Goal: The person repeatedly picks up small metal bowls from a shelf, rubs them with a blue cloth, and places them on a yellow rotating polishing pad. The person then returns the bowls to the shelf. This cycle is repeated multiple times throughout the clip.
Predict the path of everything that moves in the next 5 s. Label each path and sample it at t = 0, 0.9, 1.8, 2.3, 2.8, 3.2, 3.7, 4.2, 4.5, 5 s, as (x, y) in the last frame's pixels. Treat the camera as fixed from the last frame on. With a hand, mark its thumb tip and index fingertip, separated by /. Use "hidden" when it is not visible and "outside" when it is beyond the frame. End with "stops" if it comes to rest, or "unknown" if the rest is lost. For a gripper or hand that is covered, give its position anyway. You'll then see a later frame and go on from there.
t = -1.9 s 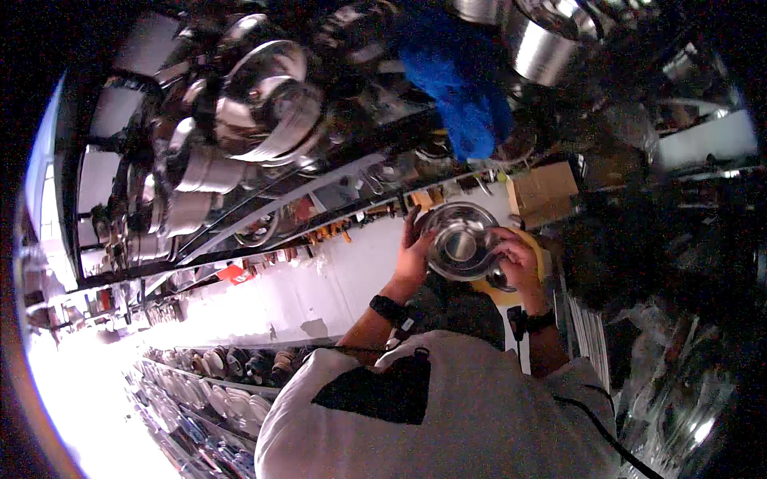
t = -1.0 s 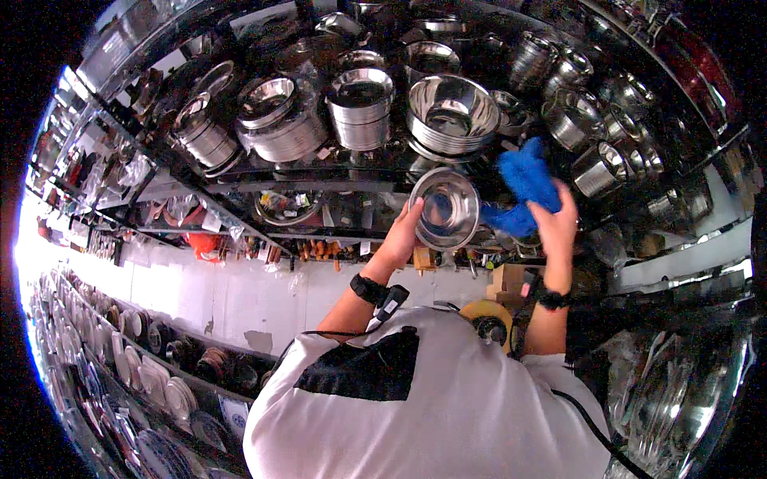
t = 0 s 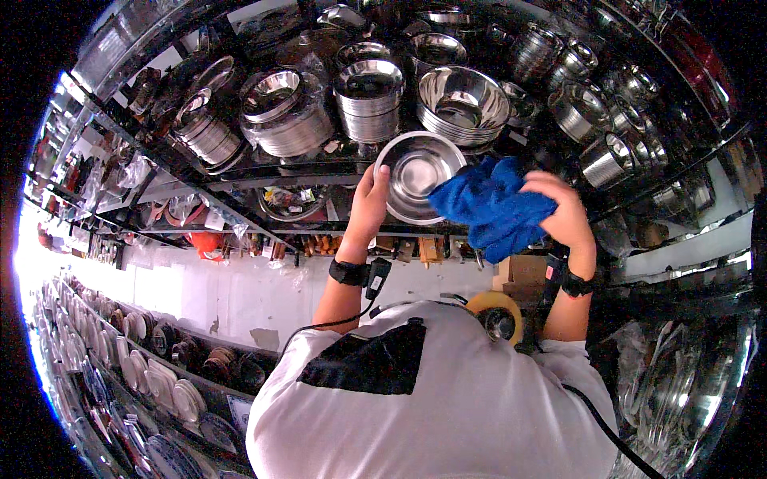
blue cloth: (495, 206) (472, 218) (493, 210) (504, 208) (571, 156) (582, 148) stops
small steel bowl: (419, 177) (430, 161) (448, 168) (444, 171) (477, 186) (525, 160) (537, 116) (511, 102) (506, 104) (513, 102)
left hand: (388, 166)/(395, 162) (405, 158)/(411, 160) (425, 177)/(429, 176) (417, 175)/(418, 169) (448, 193)/(452, 189) (501, 169)/(502, 165) (495, 160)/(493, 157) (487, 169)/(487, 163) (487, 168)/(487, 162) (483, 173)/(484, 171)
right hand: (530, 212)/(524, 189) (481, 221)/(478, 191) (491, 207)/(493, 181) (514, 208)/(516, 184) (579, 157)/(585, 148) (562, 172)/(563, 159) (560, 132)/(563, 127) (529, 108)/(532, 104) (524, 109)/(525, 107) (563, 145)/(557, 144)

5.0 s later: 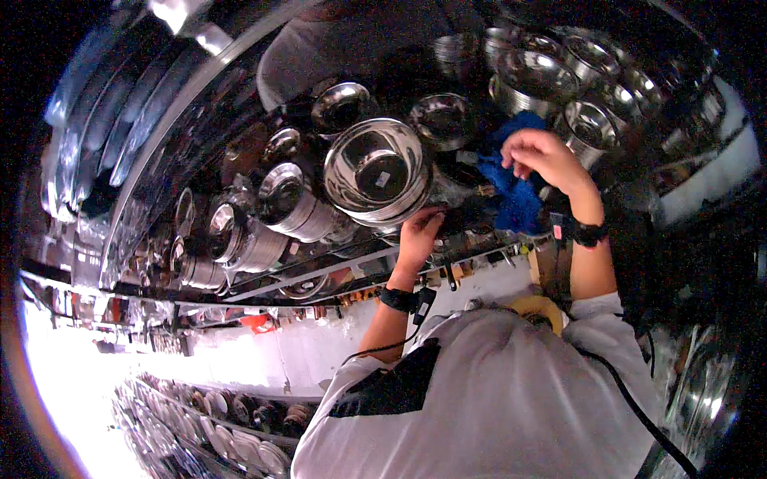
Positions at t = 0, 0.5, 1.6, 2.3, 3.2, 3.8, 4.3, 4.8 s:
blue cloth: (515, 180) (515, 180) (515, 180) (515, 180) (515, 180) (501, 176) (366, 338) (327, 347)
small steel bowl with orange sticker: (532, 329) (532, 329) (532, 329) (531, 331) (508, 304) (420, 301) (381, 296) (343, 295)
left hand: (441, 217)/(444, 211) (486, 272)/(487, 269) (510, 335)/(509, 329) (520, 340)/(521, 337) (486, 304)/(489, 294) (393, 307)/(403, 300) (360, 297)/(360, 274) (322, 302)/(326, 279)
right hand: (513, 154)/(506, 155) (546, 317)/(543, 315) (537, 344)/(543, 340) (537, 341)/(541, 339) (550, 288)/(538, 290) (495, 172)/(508, 142) (403, 281)/(406, 247) (381, 331)/(364, 312)

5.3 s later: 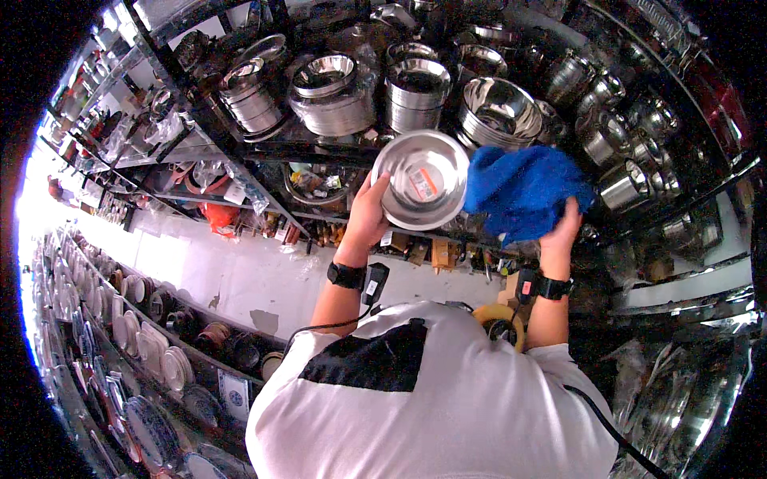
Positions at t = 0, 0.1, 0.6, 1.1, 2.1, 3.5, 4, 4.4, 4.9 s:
blue cloth: (523, 189) (537, 188) (457, 259) (476, 202) (447, 254) (602, 173) stops
small steel bowl with orange sticker: (421, 180) (421, 176) (466, 198) (434, 184) (450, 202) (524, 199) (554, 172) (560, 123) (540, 115)
left hand: (385, 174)/(392, 164) (391, 175)/(397, 163) (447, 191)/(448, 178) (426, 181)/(431, 176) (434, 176)/(435, 169) (493, 186)/(497, 181) (534, 164)/(530, 157) (517, 165)/(511, 162) (509, 168)/(507, 164)
right hand: (566, 196)/(567, 182) (570, 200)/(567, 185) (476, 220)/(476, 193) (476, 193)/(476, 178) (466, 214)/(461, 195) (590, 174)/(606, 163) (573, 187)/(570, 183) (579, 142)/(581, 138) (555, 126)/(557, 121)

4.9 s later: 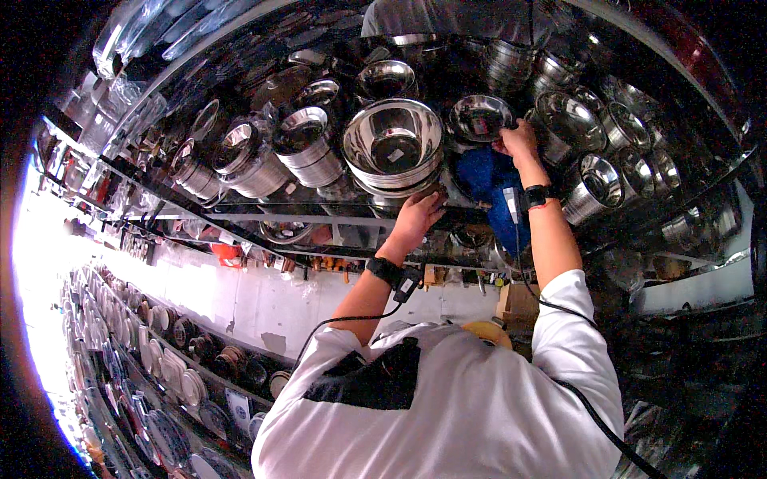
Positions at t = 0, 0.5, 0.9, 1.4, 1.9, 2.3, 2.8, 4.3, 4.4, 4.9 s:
small steel bowl: hidden hidden hidden (482, 354) (482, 354) (482, 354) (482, 354) (445, 308) (437, 301) (371, 247)
left hand: (434, 195)/(437, 188) (440, 198)/(442, 186) (438, 195)/(444, 188) (444, 205)/(447, 193) (462, 285)/(467, 275) (455, 332)/(458, 332) (458, 354)/(459, 348) (423, 289)/(441, 292) (408, 282)/(429, 284) (343, 259)/(350, 244)
right hand: (503, 127)/(507, 120) (494, 139)/(499, 136) (502, 153)/(510, 145) (513, 208)/(511, 197) (484, 385)/(483, 380) (480, 396)/(475, 393) (492, 372)/(496, 371) (494, 296)/(477, 289) (489, 270)/(488, 252) (510, 190)/(524, 173)

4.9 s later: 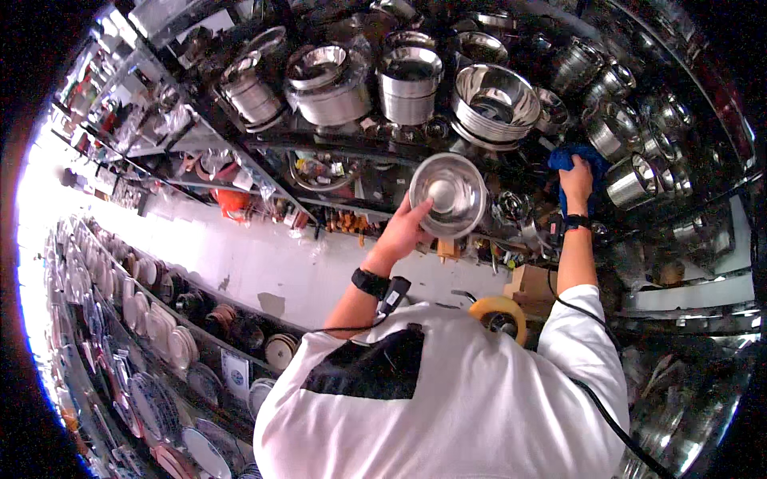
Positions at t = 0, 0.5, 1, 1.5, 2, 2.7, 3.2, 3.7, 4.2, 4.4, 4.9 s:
blue cloth: (575, 168) (471, 183) (466, 202) (488, 195) (437, 213) (533, 185) (456, 183) (450, 187) (509, 191) (488, 177) (476, 216)
small steel bowl: (447, 195) (454, 162) (426, 157) (444, 172) (448, 156) (431, 166) (448, 158) (422, 166) (456, 198) (457, 208) (423, 162)
left hand: (426, 200)/(428, 189) (443, 181)/(439, 158) (390, 150)/(402, 144) (421, 171)/(419, 149) (429, 178)/(432, 149) (397, 168)/(402, 152) (432, 188)/(435, 164) (398, 166)/(400, 155) (432, 193)/(430, 175) (440, 186)/(432, 172) (399, 161)/(393, 146)
right hand: (564, 167)/(576, 155) (466, 193)/(472, 170) (469, 233)/(472, 219) (495, 194)/(507, 176) (435, 197)/(438, 175) (551, 184)/(561, 169) (448, 189)/(447, 174) (474, 212)/(469, 195) (509, 186)/(504, 176) (498, 192)/(472, 185) (513, 198)/(505, 190)

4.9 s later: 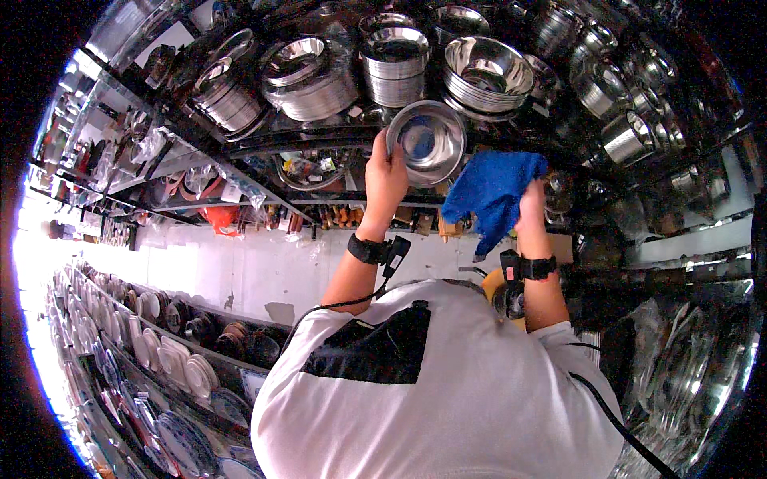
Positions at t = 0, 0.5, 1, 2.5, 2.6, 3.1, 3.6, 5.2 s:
blue cloth: (491, 192) (461, 182) (511, 202) (584, 143) (581, 139) (595, 149) stops
small steel bowl: (425, 143) (450, 137) (420, 136) (488, 157) (499, 152) (538, 121) (532, 69) (511, 66)
left hand: (402, 145)/(394, 130) (447, 160)/(445, 133) (389, 138)/(391, 131) (479, 163)/(471, 141) (494, 158)/(485, 135) (527, 130)/(518, 121) (497, 132)/(498, 131) (505, 262)/(498, 266)
right hand: (521, 169)/(510, 161) (462, 173)/(459, 154) (518, 178)/(523, 163) (585, 139)/(595, 127) (579, 149)/(587, 134) (579, 127)/(576, 122) (557, 80)/(560, 78) (523, 337)/(519, 335)

